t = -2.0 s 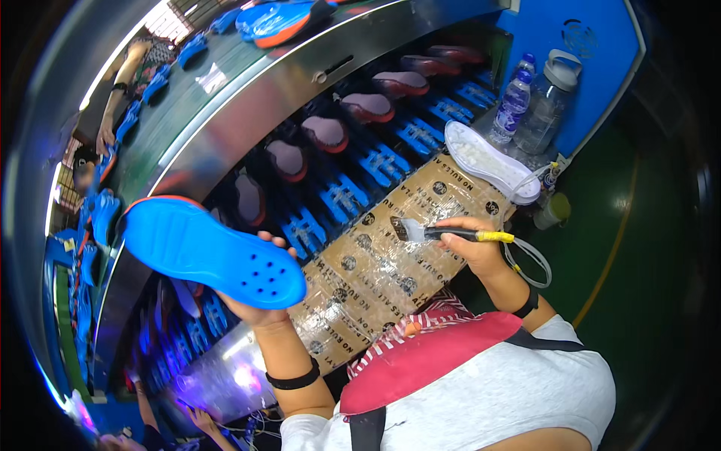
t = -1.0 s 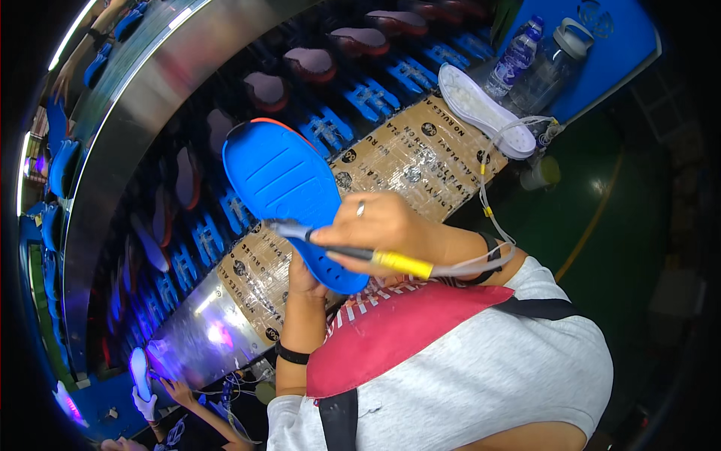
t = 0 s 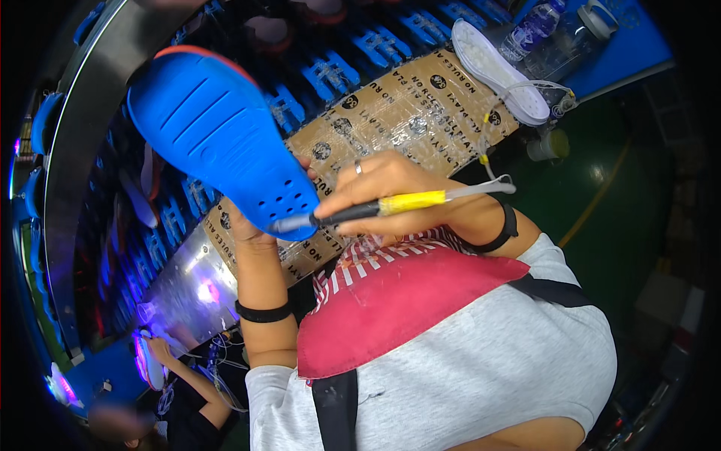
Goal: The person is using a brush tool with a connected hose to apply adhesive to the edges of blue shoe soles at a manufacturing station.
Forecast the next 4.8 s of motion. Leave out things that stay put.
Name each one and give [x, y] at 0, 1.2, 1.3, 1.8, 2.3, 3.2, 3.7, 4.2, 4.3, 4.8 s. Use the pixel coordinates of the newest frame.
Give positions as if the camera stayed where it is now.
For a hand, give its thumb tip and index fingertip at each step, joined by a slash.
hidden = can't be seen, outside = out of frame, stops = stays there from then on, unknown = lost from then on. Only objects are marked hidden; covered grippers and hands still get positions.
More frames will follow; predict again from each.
glue brush with yellow-taped handle and hose: [358, 211] [372, 240] [372, 236] [380, 213] [385, 176] [313, 220] [322, 235] [334, 258] [338, 255] [345, 259]
blue shoe sole with orange trim: [225, 144] [325, 197] [322, 198] [300, 184] [293, 195] [281, 169] [253, 164] [236, 160] [235, 165] [220, 167]
left hand: [218, 186]/[277, 147] [300, 188]/[304, 206] [296, 193]/[301, 209] [273, 186]/[296, 192] [260, 222]/[302, 191] [259, 218]/[287, 183] [238, 218]/[274, 161] [217, 219]/[244, 165] [218, 225]/[249, 165] [208, 242]/[231, 175]
right hand: [347, 237]/[324, 221] [368, 242]/[342, 243] [374, 246]/[347, 247] [373, 226]/[354, 216] [376, 193]/[361, 173] [298, 227]/[283, 211] [311, 245]/[297, 231] [327, 273]/[306, 261] [332, 280]/[306, 262] [338, 279]/[314, 267]

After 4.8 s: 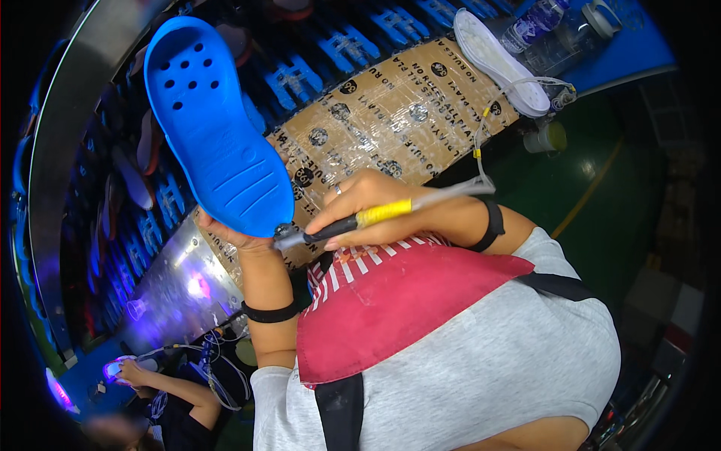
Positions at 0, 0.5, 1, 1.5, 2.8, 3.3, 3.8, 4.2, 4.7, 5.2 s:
glue brush with yellow-taped handle and hose: [342, 225] [355, 242] [351, 245] [361, 246] [382, 257] [380, 176] [382, 185] [456, 123] [466, 142] [440, 151]
blue shoe sole with orange trim: [217, 133] [279, 131] [324, 171] [319, 185] [310, 160] [345, 167] [330, 174] [305, 121] hidden hidden
left hand: [198, 208]/[228, 144] [211, 178]/[250, 144] [254, 163]/[289, 157] [260, 170]/[287, 171] [252, 166]/[291, 150] [295, 186]/[337, 165] [292, 202]/[336, 179] [235, 202]/[312, 141] unknown
right hand: [334, 248]/[310, 233] [351, 261]/[331, 259] [339, 258]/[320, 256] [361, 244]/[340, 249] [368, 257]/[349, 263] [367, 195]/[359, 183] [374, 199]/[362, 184] [444, 128]/[438, 107] [456, 142]/[449, 124] [427, 156]/[419, 138]

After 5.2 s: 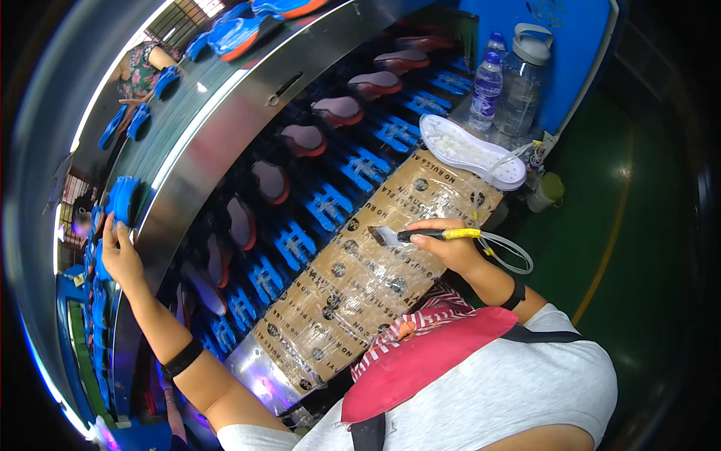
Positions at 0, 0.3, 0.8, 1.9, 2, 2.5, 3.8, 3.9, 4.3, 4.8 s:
glue brush with yellow-taped handle and hose: [424, 235] [418, 242] [415, 242] [408, 240] [393, 252] [339, 310] [353, 335] [359, 334] stops
blue shoe sole with orange trim: [124, 201] [130, 205] [117, 210] [357, 298] [344, 297] [342, 282] [286, 295] [283, 299] [287, 286] [352, 283]
left hand: [124, 223]/[118, 218] [105, 239]/[105, 214] [141, 214]/[106, 192] [348, 318]/[372, 296] [337, 314]/[364, 291] [338, 305]/[360, 284] [289, 310]/[306, 279] [285, 312]/[301, 282] [285, 313]/[313, 281] [327, 288]/[346, 288]
right hand: [414, 241]/[408, 230] [409, 248]/[403, 236] [407, 249]/[402, 236] [398, 246]/[393, 234] [386, 261]/[380, 250] [336, 309]/[322, 301] [349, 339]/[335, 333] [354, 341]/[340, 338] [372, 347]/[355, 341] [363, 346]/[347, 345]

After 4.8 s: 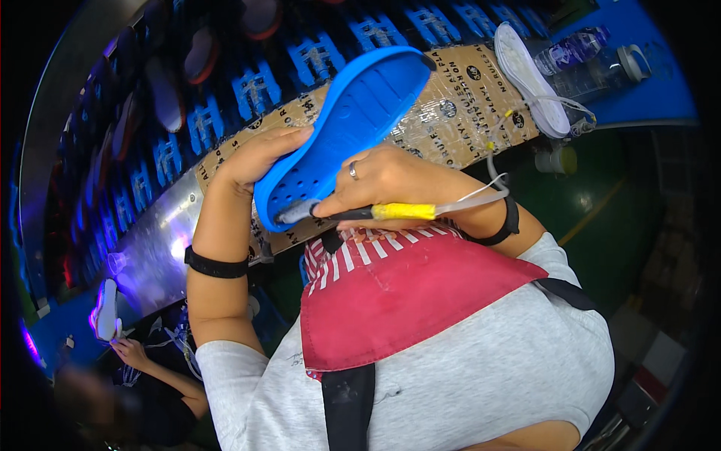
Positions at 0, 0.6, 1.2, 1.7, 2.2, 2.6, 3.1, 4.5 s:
glue brush with yellow-taped handle and hose: [355, 212] [370, 210] [386, 176] [396, 137] [338, 138] [338, 157] [337, 186] [358, 211]
blue shoe sole with orange trim: [340, 135] [331, 165] [288, 144] [301, 157] [316, 129] [298, 121] [275, 108] [258, 97]
left hand: [308, 128]/[329, 139] [310, 150]/[319, 165] [266, 143]/[290, 146] [254, 186]/[305, 158] [278, 169]/[315, 138] [257, 174]/[294, 139] [241, 161]/[289, 115] [200, 174]/[270, 103]
right hand: [345, 230]/[325, 222] [369, 224]/[343, 219] [379, 198]/[360, 183] [386, 151]/[375, 128] [336, 139]/[329, 118] [322, 161]/[312, 137] [322, 204]/[310, 182] [345, 224]/[328, 204]

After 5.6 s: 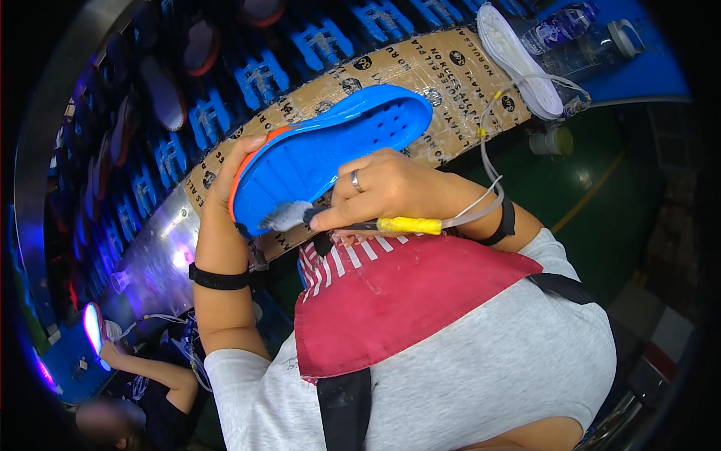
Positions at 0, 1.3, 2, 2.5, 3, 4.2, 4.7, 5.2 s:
glue brush with yellow-taped handle and hose: [351, 223] [383, 116] [522, 110] [510, 120] [481, 111] [434, 80] [320, 65] [286, 148]
blue shoe sole with orange trim: [324, 154] [309, 152] hidden hidden hidden hidden hidden hidden
blue shoe sole with orange trim: hidden hidden hidden hidden hidden hidden [271, 116] [251, 122]
left hand: [258, 133]/[293, 135] [256, 158]/[302, 139] unknown
right hand: [352, 229]/[324, 233] [359, 132]/[353, 120] [507, 117]/[512, 91] [499, 127]/[499, 104] [469, 117]/[465, 92] [426, 85]/[413, 64] [301, 74]/[277, 27] [270, 150]/[238, 118]

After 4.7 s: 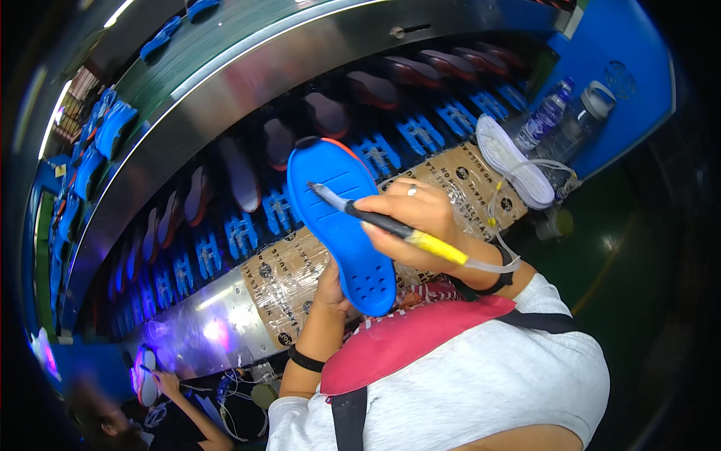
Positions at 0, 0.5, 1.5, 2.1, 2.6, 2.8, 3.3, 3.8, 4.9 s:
glue brush with yellow-taped handle and hose: [383, 222] [363, 257] [365, 287] [371, 301] [382, 303] [382, 291] [397, 255] [373, 246] [347, 294]
blue shoe sole with orange trim: [340, 225] [323, 225] [271, 215] [354, 241] [347, 262] [339, 260] [304, 265] [336, 258] [299, 223]
left hand: [329, 252]/[366, 232] [317, 255]/[343, 236] [264, 255]/[305, 219] [328, 239]/[344, 244] [330, 256]/[339, 263] [318, 259]/[330, 262] [268, 276]/[303, 250] [303, 277]/[345, 257] [277, 265]/[313, 217]
right hand: [373, 223]/[365, 204] [353, 257]/[342, 241] [356, 300]/[345, 288] [367, 313]/[353, 309] [377, 311]/[362, 310] [379, 302]/[362, 295] [390, 272]/[377, 255] [363, 260]/[353, 242] [339, 301]/[326, 291]

